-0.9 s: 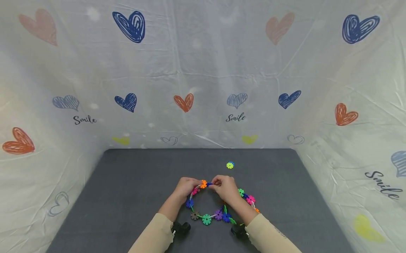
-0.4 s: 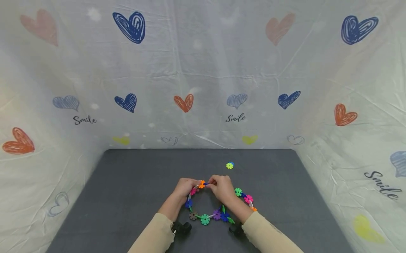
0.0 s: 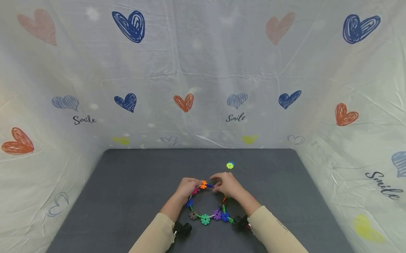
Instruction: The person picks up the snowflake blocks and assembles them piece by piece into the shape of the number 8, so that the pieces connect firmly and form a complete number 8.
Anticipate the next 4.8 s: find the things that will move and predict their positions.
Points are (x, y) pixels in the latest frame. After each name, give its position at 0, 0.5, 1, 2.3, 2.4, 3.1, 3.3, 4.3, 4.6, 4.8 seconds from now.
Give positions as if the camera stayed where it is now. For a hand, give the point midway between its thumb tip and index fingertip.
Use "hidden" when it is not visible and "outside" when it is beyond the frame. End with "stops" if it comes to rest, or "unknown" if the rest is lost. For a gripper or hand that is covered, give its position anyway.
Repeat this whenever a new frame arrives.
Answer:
yellow snowflake block: (230, 166) (229, 166) (229, 168) (215, 183) (215, 184) (212, 185) stops
right hand: (211, 184) (228, 163) (228, 168) (215, 182) (214, 184) (211, 184) (210, 185) (224, 168) (227, 165) (227, 166)

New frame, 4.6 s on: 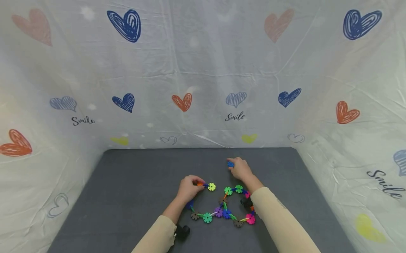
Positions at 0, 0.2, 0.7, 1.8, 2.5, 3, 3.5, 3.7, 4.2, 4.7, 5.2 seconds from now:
multicolored snowflake block assembly: (225, 206) (224, 206) (224, 207) (224, 207) (224, 206) (224, 205) (223, 201) (221, 198) (215, 191) stops
yellow snowflake block: (212, 187) (212, 187) (212, 188) (209, 186) (208, 185) (207, 186) (203, 183) (204, 187) (203, 189) stops
light blue snowflake block: (231, 164) (231, 166) (223, 175) (215, 189) (214, 188) (213, 188) stops
right hand: (227, 164) (227, 166) (222, 175) (213, 192) (213, 190) (211, 189) (220, 200) (219, 198) (214, 189) stops

